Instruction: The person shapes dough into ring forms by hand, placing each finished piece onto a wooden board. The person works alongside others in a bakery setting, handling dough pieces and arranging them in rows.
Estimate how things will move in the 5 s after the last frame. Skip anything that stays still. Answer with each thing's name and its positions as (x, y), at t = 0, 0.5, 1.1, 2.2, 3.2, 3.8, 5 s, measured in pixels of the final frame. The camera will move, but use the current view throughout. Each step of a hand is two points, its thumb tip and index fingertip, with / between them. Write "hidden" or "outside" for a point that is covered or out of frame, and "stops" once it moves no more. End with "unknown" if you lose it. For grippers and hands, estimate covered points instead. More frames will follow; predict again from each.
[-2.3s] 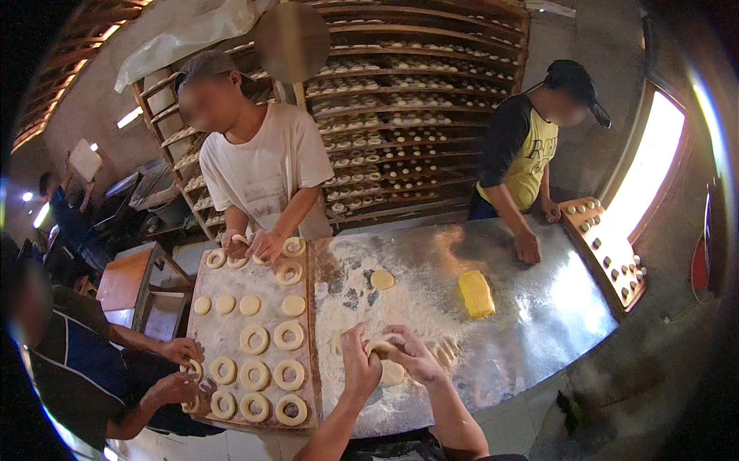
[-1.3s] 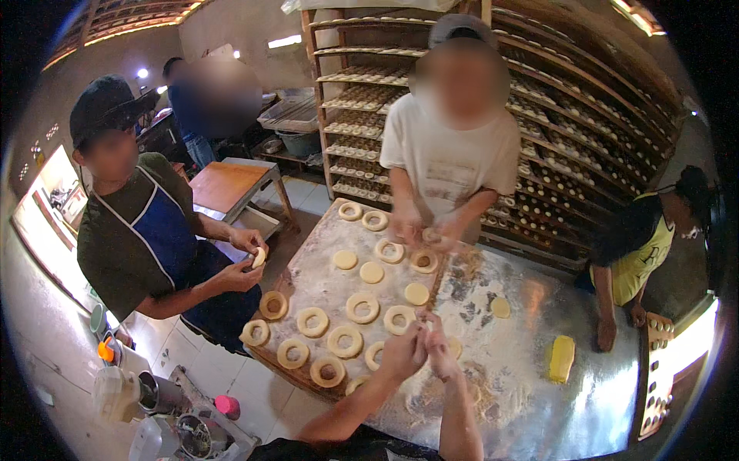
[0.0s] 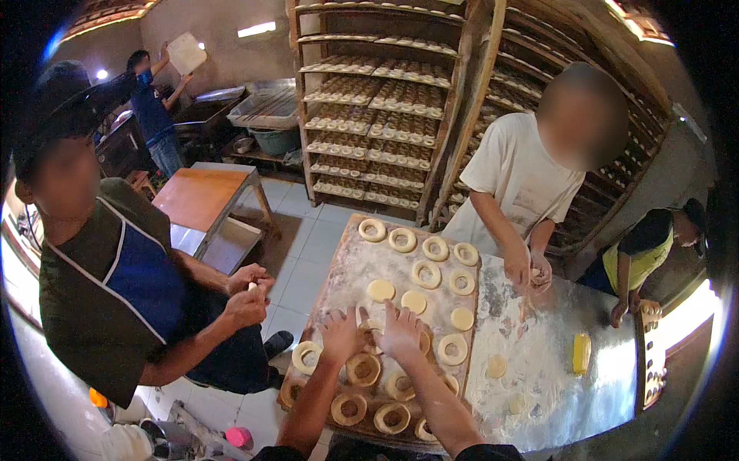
pale dough piece: (381, 290) (382, 291) (503, 346) (494, 366) stops
pale dough piece: (413, 302) (412, 299) (531, 366) (535, 373) (451, 342) (424, 285) (391, 302)
pale dough piece: (516, 405) (516, 405) (516, 405) (516, 405) (516, 405) (516, 405) (531, 399)
left hand: (365, 331)/(349, 304) (374, 293)/(367, 278) (499, 340)/(501, 331) (526, 372)/(530, 354) (439, 326)/(436, 323) (423, 276)/(414, 268) (530, 403)/(523, 397)
right hand: (377, 332)/(392, 300) (406, 303)/(422, 293) (526, 365)/(535, 355) (549, 371)/(544, 356) (464, 320)/(448, 309) (434, 281)/(434, 279) (529, 404)/(536, 391)

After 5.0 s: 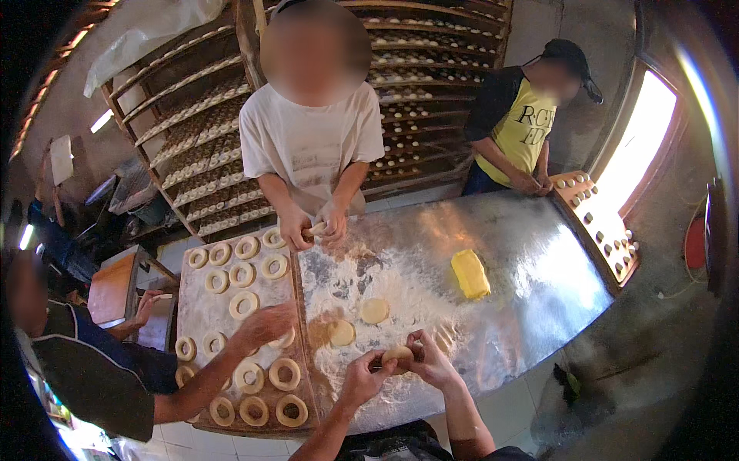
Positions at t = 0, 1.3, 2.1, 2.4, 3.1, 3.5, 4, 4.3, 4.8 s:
pale dough piece: (397, 356) (312, 342) (222, 316) (220, 294) (220, 310) (213, 312) stops
left hand: (394, 362)/(389, 356) (311, 337)/(315, 338) (215, 308)/(220, 309) (212, 290)/(206, 289) (216, 308)/(206, 293) (202, 334)/(187, 324) outside outside outside
right hand: (399, 362)/(406, 344) (333, 325)/(323, 322) (225, 308)/(228, 300) (221, 289)/(240, 272) (224, 313)/(227, 282) (336, 386)/(344, 366) (435, 375)/(439, 373) (424, 420)/(428, 416) (446, 453)/(445, 453)

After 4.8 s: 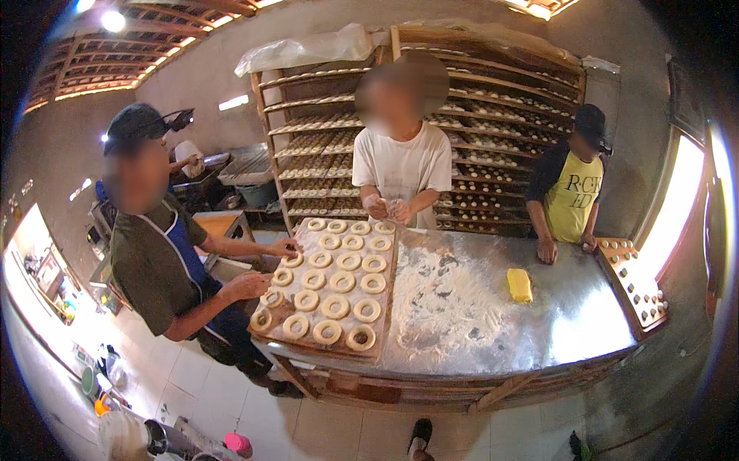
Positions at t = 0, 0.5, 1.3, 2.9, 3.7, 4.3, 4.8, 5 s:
pale dough piece: hidden hidden hidden (361, 339) (456, 332) (461, 323) (455, 323) (476, 309)
pale dough piece: hidden hidden hidden (320, 329) (391, 304) (435, 285) stops
pale dough piece: hidden hidden hidden (338, 308) (338, 308) (340, 306) (423, 318) (456, 321)
pale dough piece: hidden hidden hidden (365, 314) (365, 314) (365, 314) (403, 305) (436, 291)
left hand: (325, 455)/(330, 460) outside outside (322, 346)/(305, 337) (357, 341)/(358, 336) (349, 314)/(341, 304) (370, 307)/(372, 302) (435, 298)/(439, 294)
right hand: (457, 454)/(456, 456) outside outside (362, 351)/(366, 336) (461, 333)/(468, 326) (430, 322)/(435, 315) (404, 312)/(412, 306) (477, 313)/(484, 305)

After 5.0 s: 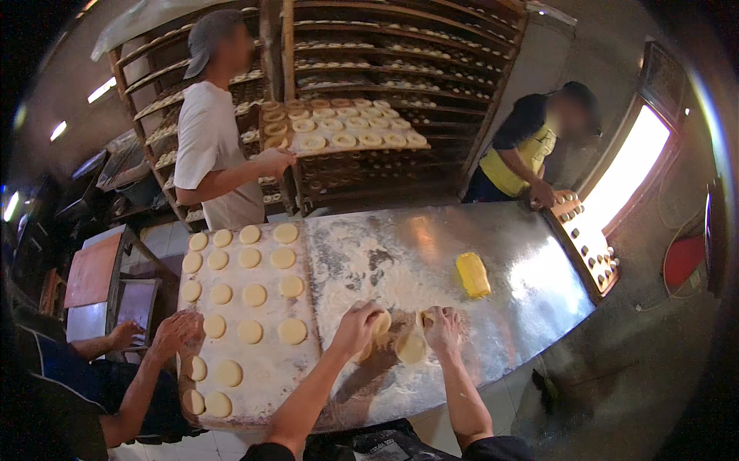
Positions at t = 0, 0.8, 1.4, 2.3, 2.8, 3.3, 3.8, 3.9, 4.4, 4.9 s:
pale dough piece: (410, 347) (409, 355) (398, 371) (317, 410) (314, 413) (313, 408) (310, 415) (317, 406) (305, 403) (308, 404)
pale dough piece: (379, 323) (356, 346) stops
left hand: (377, 321)/(380, 314) (406, 357)/(396, 350) (400, 375)/(385, 355) (296, 394)/(305, 383) (294, 400)/(312, 397) (307, 402)/(315, 394) (301, 399)/(308, 393) (304, 389)/(301, 382) (303, 407)/(287, 384) (297, 411)/(298, 389)
right hand: (429, 321)/(436, 308) (414, 357)/(414, 334) (395, 356)/(405, 325) (336, 382)/(323, 375) (331, 384)/(314, 383) (323, 387)/(310, 379) (306, 394)/(300, 384) (320, 376)/(311, 379) (318, 405)/(321, 375) (322, 403)/(321, 387)

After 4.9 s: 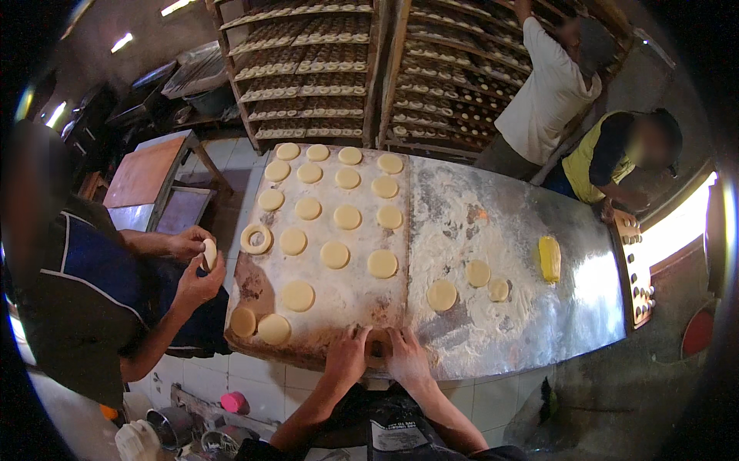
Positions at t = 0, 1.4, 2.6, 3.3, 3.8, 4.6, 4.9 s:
pale dough piece: (441, 295) (482, 314) (486, 325) (465, 339) (414, 328) (376, 294) (381, 304)
pale dough piece: (382, 264) (437, 287) stops
left hand: (358, 351)/(366, 327) (434, 277)/(437, 267) (469, 326)/(464, 310) (447, 328)/(445, 320) (397, 309)/(398, 308) (364, 302)/(359, 269) (369, 306)/(363, 271)
right hand: (387, 347)/(392, 330) (480, 315)/(486, 295) (490, 321)/(474, 304) (468, 317)/(440, 297) (424, 303)/(403, 290) (386, 299)/(400, 269) (432, 294)/(447, 275)

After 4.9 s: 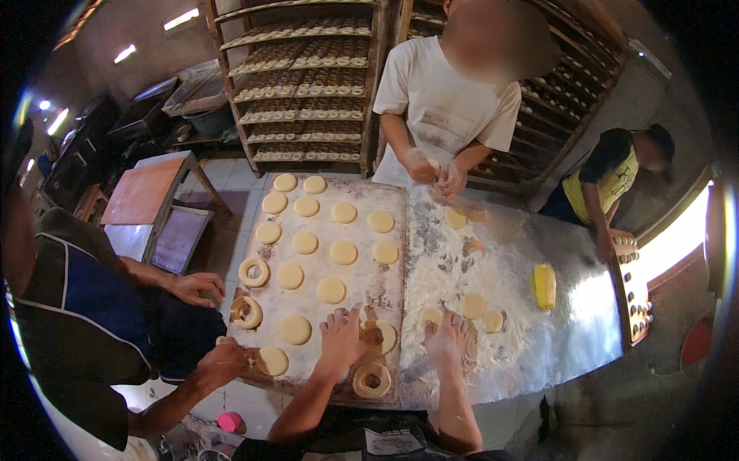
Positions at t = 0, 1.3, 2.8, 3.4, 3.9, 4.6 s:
pale dough piece: (433, 319) (480, 342) (414, 315) (381, 285) (379, 295) (379, 295)
pale dough piece: (331, 289) (331, 289) (331, 289) (331, 289) (335, 294) (455, 315)
left hand: (365, 338)/(359, 305) (460, 342)/(462, 323) (399, 300)/(396, 298) (367, 288)/(362, 265) (334, 302)/(328, 290) (460, 316)/(455, 303)
right hand: (426, 327)/(442, 308) (479, 350)/(470, 328) (422, 290)/(406, 281) (385, 298)/(402, 266) (424, 322)/(431, 307) (479, 314)/(486, 296)

